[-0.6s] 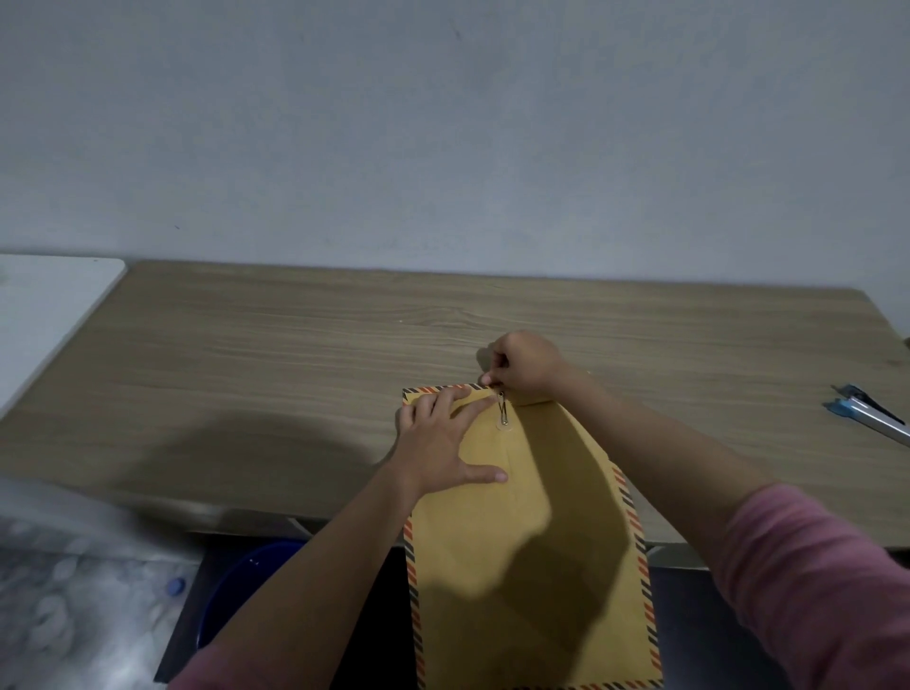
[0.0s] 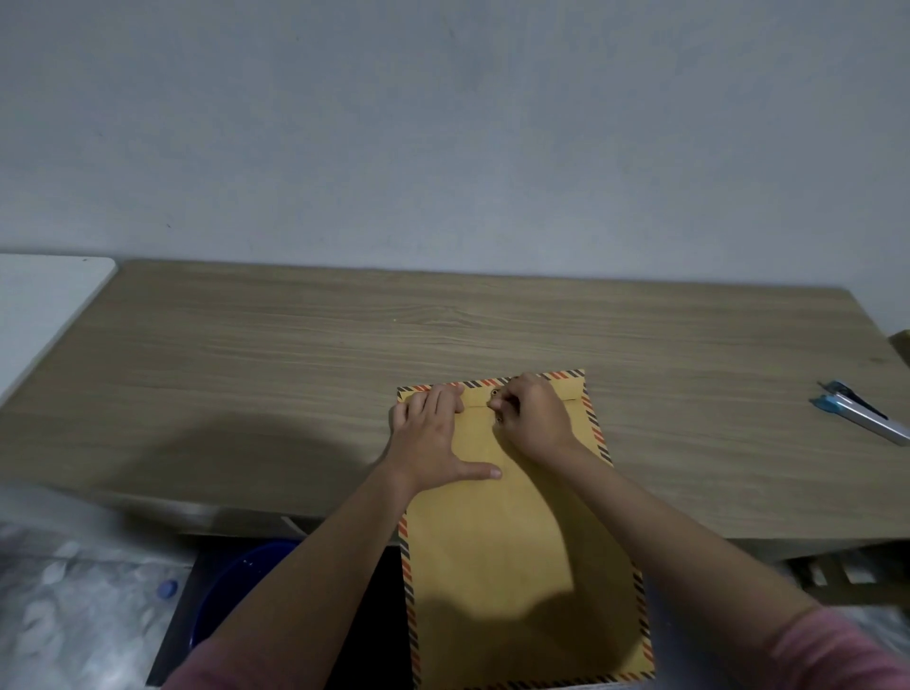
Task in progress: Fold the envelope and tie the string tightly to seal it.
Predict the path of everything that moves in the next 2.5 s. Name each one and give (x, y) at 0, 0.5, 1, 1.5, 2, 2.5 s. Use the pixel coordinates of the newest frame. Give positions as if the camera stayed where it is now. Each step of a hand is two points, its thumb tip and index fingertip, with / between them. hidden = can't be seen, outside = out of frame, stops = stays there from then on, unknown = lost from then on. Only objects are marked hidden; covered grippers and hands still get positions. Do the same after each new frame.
yellow envelope with striped border: (513, 515) (513, 517) (514, 518) (516, 486) (414, 375) (393, 290)
left hand: (504, 471)/(462, 401) (504, 468)/(464, 398) (496, 455)/(469, 396) (526, 370)/(503, 319) outside (272, 102)/outside
right hand: (497, 405)/(497, 409) (511, 394)/(511, 399) (548, 418)/(561, 392) (557, 361)/(564, 328) (526, 114)/(474, 73) (511, 265)/(547, 193)

